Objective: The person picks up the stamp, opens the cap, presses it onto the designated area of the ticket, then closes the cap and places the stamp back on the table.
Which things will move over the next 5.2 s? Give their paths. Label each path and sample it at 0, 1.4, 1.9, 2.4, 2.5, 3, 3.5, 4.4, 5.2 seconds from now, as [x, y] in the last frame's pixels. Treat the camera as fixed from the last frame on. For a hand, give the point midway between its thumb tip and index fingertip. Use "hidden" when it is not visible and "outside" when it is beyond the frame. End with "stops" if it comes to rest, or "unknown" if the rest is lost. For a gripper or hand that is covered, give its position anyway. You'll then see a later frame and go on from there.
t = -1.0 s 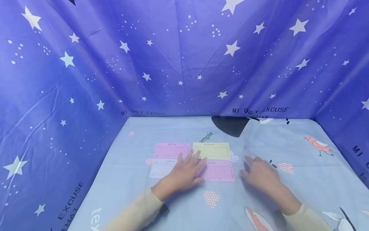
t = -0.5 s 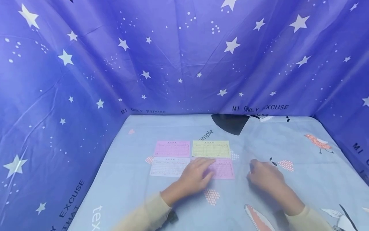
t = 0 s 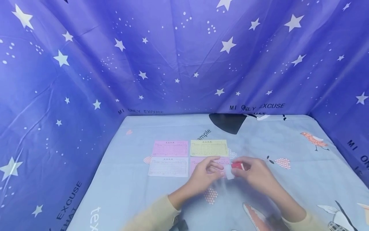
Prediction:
red and white stamp: [235, 169] [225, 171] [225, 172] [225, 174] [225, 173] [236, 167] [250, 162] [255, 162] [248, 162]
small white stamp cap: [227, 172] [216, 173] [216, 173] [212, 174] [211, 173] [181, 168] [138, 180] stops
left hand: [225, 166] [219, 172] [220, 173] [216, 174] [216, 174] [183, 165] [140, 177] [139, 181] [183, 168]
right hand: [235, 167] [225, 169] [224, 170] [225, 171] [226, 171] [238, 164] [252, 159] [257, 160] [250, 159]

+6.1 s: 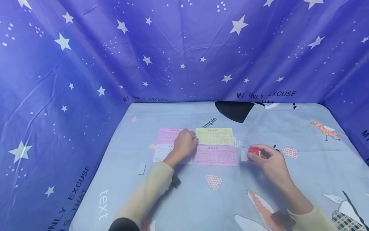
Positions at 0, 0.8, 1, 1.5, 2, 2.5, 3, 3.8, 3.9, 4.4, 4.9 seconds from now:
yellow paper ticket: [214, 136] [214, 136] [214, 136] [214, 137] [216, 134] [219, 134] [219, 143] [218, 154] [219, 156] [218, 166] [218, 176]
left hand: [199, 138] [202, 131] [201, 134] [201, 132] [201, 128] [202, 131] [202, 137] [201, 147] [201, 149] [201, 158] [201, 167]
right hand: [253, 151] [256, 152] [256, 152] [256, 152] [257, 152] [256, 153] [254, 152] [253, 153] [253, 154] [253, 153] [249, 157]

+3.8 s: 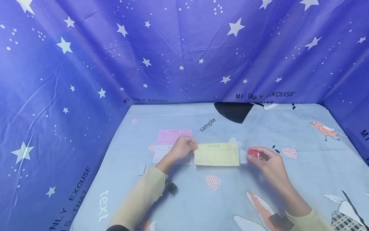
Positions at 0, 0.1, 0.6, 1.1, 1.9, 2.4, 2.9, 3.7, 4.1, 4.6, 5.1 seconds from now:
red and white stamp: [249, 155] [249, 155] [248, 157] [246, 159] [243, 163] [234, 177] [234, 183] [234, 186] stops
yellow paper ticket: [217, 154] [217, 157] [217, 166] [217, 176] [216, 180] stops
left hand: [200, 148] [200, 149] [200, 159] [200, 167] stops
right hand: [252, 153] [252, 154] [251, 153] [248, 157] [243, 164] [234, 180] [236, 187] [237, 191] stops

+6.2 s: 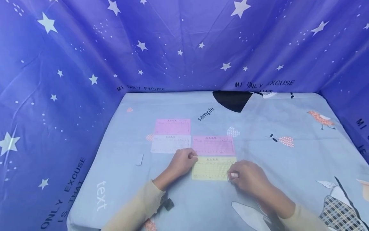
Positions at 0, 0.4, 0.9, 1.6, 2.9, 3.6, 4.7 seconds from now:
red and white stamp: [232, 175] [232, 175] [232, 175] [232, 175] [233, 175] [266, 167] [274, 174]
yellow paper ticket: [215, 169] [215, 168] [215, 168] [215, 168] [215, 168] [218, 168] [252, 123]
left hand: [199, 160] [199, 160] [199, 160] [199, 160] [198, 160] [202, 157] [233, 118]
right hand: [236, 180] [236, 180] [236, 181] [236, 180] [234, 180] [266, 168] [275, 175]

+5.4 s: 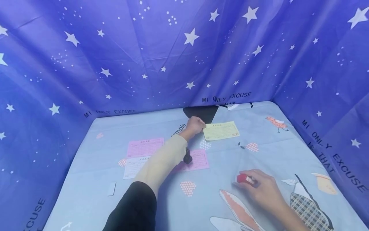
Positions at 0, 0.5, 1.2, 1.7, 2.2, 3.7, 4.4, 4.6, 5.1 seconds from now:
red and white stamp: [242, 180] [240, 179] [219, 176] [219, 176] [219, 176] [217, 178] [212, 181] [210, 184] [208, 188]
pink paper ticket: [194, 160] [194, 160] [194, 160] [194, 160] [188, 159] [194, 181] stops
left hand: [207, 126] [199, 126] [171, 154] [172, 155] [172, 157] [177, 175] [176, 179] stops
right hand: [243, 180] [239, 180] [219, 176] [220, 177] [220, 177] [218, 178] [214, 182] [212, 186] [210, 192]

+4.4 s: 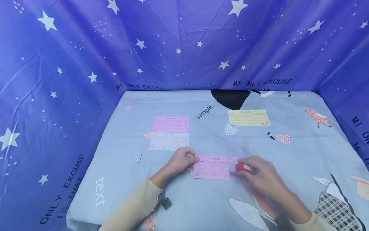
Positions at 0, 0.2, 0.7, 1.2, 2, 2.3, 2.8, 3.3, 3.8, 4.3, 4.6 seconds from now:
red and white stamp: [239, 167] [236, 170] [233, 173] stops
right hand: [241, 169] [238, 172] [235, 178] stops

